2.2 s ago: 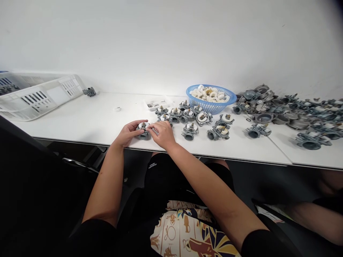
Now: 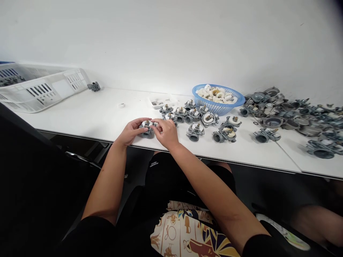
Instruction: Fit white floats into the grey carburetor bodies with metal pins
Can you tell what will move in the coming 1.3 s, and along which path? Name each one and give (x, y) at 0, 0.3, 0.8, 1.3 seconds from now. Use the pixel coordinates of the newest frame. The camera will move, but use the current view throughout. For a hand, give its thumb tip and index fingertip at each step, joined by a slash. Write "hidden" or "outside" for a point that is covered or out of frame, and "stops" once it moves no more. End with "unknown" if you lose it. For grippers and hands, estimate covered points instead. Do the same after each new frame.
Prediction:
right hand: (151, 125)/(150, 121) (150, 125)/(150, 124) (150, 126)/(150, 126) (147, 133)/(150, 124)

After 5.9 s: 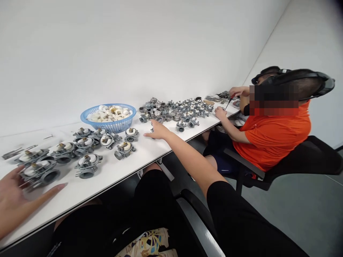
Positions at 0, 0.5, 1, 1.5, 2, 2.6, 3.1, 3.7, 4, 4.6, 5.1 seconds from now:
grey carburetor with white float: (154, 130) (156, 131) (165, 124) (167, 123) hidden hidden hidden hidden (164, 126) stops
grey carburetor with white float: (131, 134) (131, 134) (131, 134) (131, 134) (132, 133) (140, 131) (153, 126) stops
grey carburetor with yellowed float: (125, 149) (125, 149) (125, 149) (125, 149) (125, 149) (125, 149) (125, 149) (125, 149) (124, 149) (137, 143) (149, 136)
right hand: (144, 136)/(148, 120) (152, 140)/(152, 122) (162, 130)/(163, 116) (164, 129)/(166, 118) (133, 137)/(129, 122) (140, 136)/(140, 129) (154, 131)/(153, 122) (138, 139)/(132, 117) (125, 161)/(111, 145) (139, 149)/(131, 139) (155, 139)/(144, 131)

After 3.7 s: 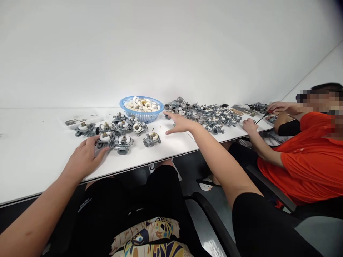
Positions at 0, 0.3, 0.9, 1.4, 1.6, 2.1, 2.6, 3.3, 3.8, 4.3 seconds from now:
grey carburetor with white float: (106, 139) (106, 139) (106, 139) (106, 139) (106, 139) (105, 140) (107, 140) (107, 143) (107, 146) (124, 147)
grey carburetor with yellowed float: (152, 139) (152, 139) (163, 137) (174, 133) stops
grey carburetor with white float: (124, 144) (124, 144) (124, 144) (124, 144) (124, 144) (124, 144) (130, 143) (154, 134) stops
left hand: (109, 147)/(101, 136) (108, 147)/(101, 137) (108, 148)/(102, 136) (104, 146)/(100, 138) (103, 146)/(100, 137) (102, 146)/(98, 137) (102, 146)/(100, 136) (100, 146)/(103, 136) (98, 149)/(106, 135) (116, 147)/(122, 137)
right hand: (166, 133)/(163, 112) (153, 150)/(143, 133) (164, 143)/(158, 132) (178, 137)/(169, 127) (179, 141)/(172, 124) (118, 157)/(128, 130) (123, 153)/(132, 136) (149, 138)/(159, 126) stops

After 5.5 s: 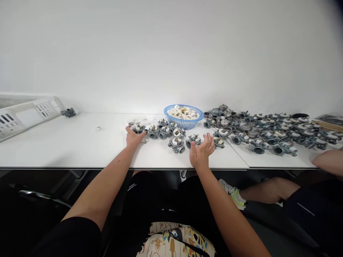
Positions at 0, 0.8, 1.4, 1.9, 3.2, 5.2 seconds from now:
grey carburetor with white float: (138, 129) (158, 139) (184, 154) (182, 154) (209, 163) (50, 116)
left hand: (146, 131)/(132, 126) (164, 143)/(153, 124) (193, 165)/(182, 137) (192, 165)/(181, 138) (217, 174)/(204, 138) (85, 151)/(72, 142)
right hand: (193, 142)/(203, 134) (198, 151)/(203, 139) (200, 162)/(197, 153) (199, 162)/(198, 154) (217, 177)/(227, 145) unknown

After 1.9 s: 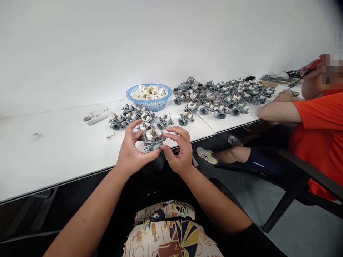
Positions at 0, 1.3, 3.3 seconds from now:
grey carburetor with white float: (153, 138) (182, 139) outside
left hand: (160, 148)/(143, 122) (185, 150)/(170, 115) (14, 174)/outside
right hand: (163, 145)/(162, 136) (184, 154)/(191, 118) unknown

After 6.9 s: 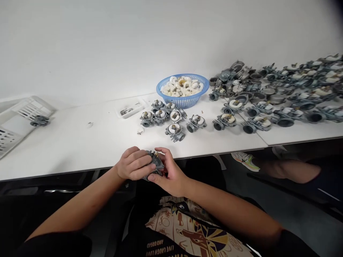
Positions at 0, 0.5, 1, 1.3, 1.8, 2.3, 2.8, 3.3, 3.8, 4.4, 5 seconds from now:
bare grey carburetor body: (154, 163) (131, 210) (136, 153) (135, 153) (136, 156) (131, 155) (125, 156) (122, 155) (122, 156) (118, 152) (118, 147)
left hand: (150, 167)/(152, 170) (144, 188)/(119, 165) (137, 156)/(138, 142) (138, 152)/(137, 140) (140, 157)/(139, 139) (139, 156)/(133, 138) (135, 155)/(132, 140) (140, 152)/(127, 140) (135, 151)/(127, 144) (131, 151)/(127, 147) (133, 143)/(124, 141)
right hand: (147, 179)/(155, 150) (136, 189)/(157, 157) (140, 158)/(149, 144) (140, 155)/(149, 140) (141, 158)/(148, 140) (141, 157)/(148, 141) (137, 154)/(140, 139) (138, 151)/(142, 144) (141, 147)/(144, 140) (140, 150)/(139, 134) (140, 150)/(142, 141)

